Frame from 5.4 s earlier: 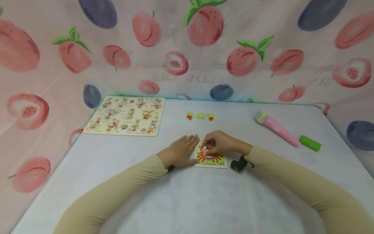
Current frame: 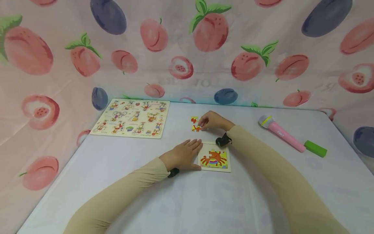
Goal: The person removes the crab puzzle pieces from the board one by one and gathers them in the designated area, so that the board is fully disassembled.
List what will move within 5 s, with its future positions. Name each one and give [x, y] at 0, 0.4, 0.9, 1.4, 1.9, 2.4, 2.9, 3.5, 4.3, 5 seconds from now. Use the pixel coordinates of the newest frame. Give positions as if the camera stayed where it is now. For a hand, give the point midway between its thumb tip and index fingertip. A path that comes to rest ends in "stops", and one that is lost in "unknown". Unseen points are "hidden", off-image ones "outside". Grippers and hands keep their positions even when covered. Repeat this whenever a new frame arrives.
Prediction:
right hand: [201, 128] [200, 128] [203, 130] [212, 146] [210, 151] [211, 160] stops

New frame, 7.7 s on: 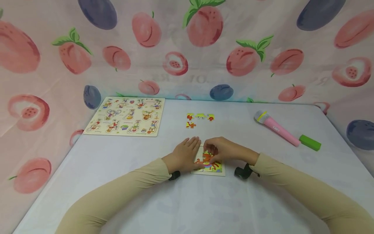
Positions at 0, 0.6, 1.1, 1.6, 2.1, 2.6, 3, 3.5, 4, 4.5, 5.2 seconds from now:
crab puzzle piece, orange body: [207, 157] [208, 157] [208, 157] [208, 156] [211, 149] [207, 132] [201, 125] stops
right hand: [207, 158] [208, 157] [209, 157] [209, 154] [212, 146] [207, 129] [203, 124] [204, 125] [204, 126] [215, 149] [219, 159]

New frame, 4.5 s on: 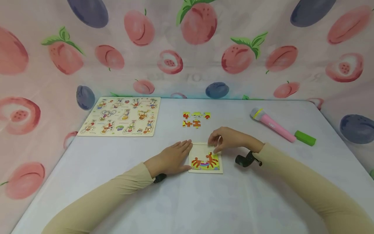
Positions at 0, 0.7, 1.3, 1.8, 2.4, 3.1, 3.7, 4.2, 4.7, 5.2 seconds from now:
crab puzzle piece, yellow with orange legs: [213, 157] [213, 156] [214, 156] [213, 156] [214, 156] [212, 156] [214, 156] [214, 155] [214, 133] [207, 124]
right hand: [211, 148] [216, 158] [216, 157] [216, 157] [216, 158] [214, 156] [217, 157] [217, 154] [218, 134] [211, 122]

